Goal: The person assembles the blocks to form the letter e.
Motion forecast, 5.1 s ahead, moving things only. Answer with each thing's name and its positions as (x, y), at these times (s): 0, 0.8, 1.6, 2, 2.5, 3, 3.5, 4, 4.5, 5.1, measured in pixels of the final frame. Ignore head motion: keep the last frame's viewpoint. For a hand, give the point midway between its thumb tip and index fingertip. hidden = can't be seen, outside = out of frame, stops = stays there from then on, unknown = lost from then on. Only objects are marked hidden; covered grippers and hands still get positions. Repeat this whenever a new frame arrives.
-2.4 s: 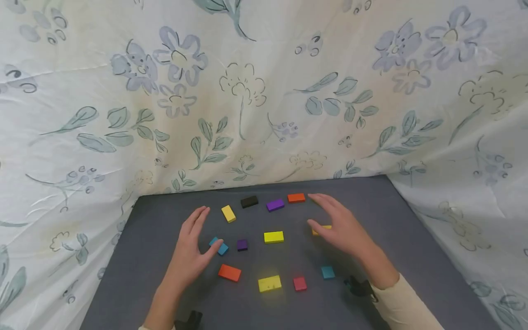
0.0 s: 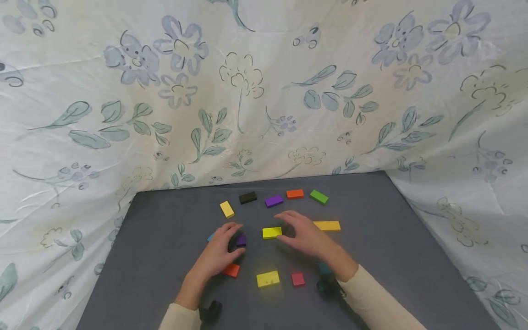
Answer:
small dark purple square block: (241, 240) (241, 240) (244, 236) (251, 229) (256, 233) (255, 233) (256, 232) (256, 232) (256, 231) hidden
left hand: (245, 239) (246, 242) (249, 238) (257, 231) (261, 234) (261, 234) (262, 234) (261, 234) (262, 227) (271, 232)
right hand: (278, 229) (275, 235) (276, 235) (276, 230) (274, 232) (274, 232) (273, 232) (273, 232) (279, 225) (311, 210)

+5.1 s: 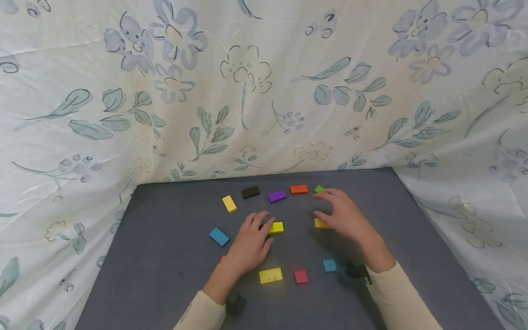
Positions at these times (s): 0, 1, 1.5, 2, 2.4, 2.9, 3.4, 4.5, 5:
long golden yellow block: (322, 224) (322, 224) (329, 226) (328, 225) (321, 225) (315, 225) (310, 228) (299, 231) (302, 234)
left hand: (276, 230) (282, 243) (285, 247) (287, 250) stops
right hand: (317, 207) (327, 223) (328, 226) (326, 225) (321, 225) (314, 226) (308, 228) (298, 231) (300, 235)

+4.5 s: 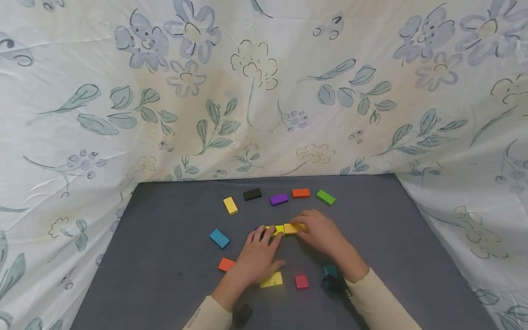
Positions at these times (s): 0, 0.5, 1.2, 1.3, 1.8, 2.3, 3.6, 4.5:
right hand: (296, 231) (297, 235) (298, 237) (298, 237) (299, 236) (299, 235) (311, 220) (332, 198)

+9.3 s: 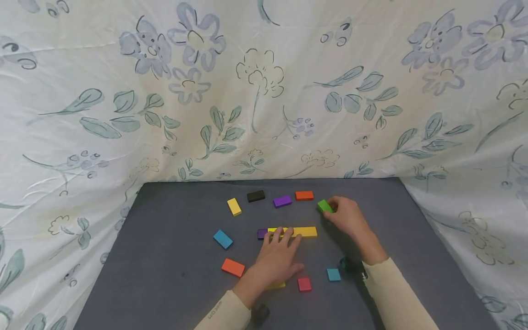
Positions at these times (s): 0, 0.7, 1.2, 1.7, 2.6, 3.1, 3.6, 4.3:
green rectangular block: (325, 207) (322, 213) (319, 215) (316, 215) stops
right hand: (329, 210) (326, 215) (323, 217) (320, 219) stops

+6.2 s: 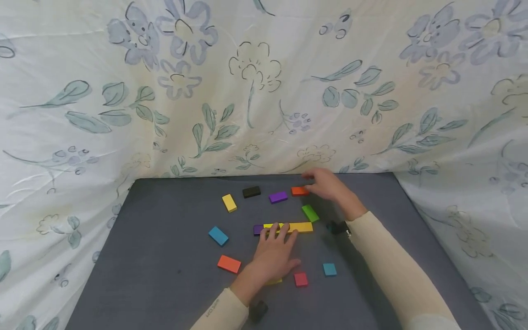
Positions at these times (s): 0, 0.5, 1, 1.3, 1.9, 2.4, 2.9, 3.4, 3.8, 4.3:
right hand: (306, 183) (301, 186) (298, 190) (298, 190) (298, 191) (297, 190) (295, 192) (294, 192) (294, 194) (294, 196)

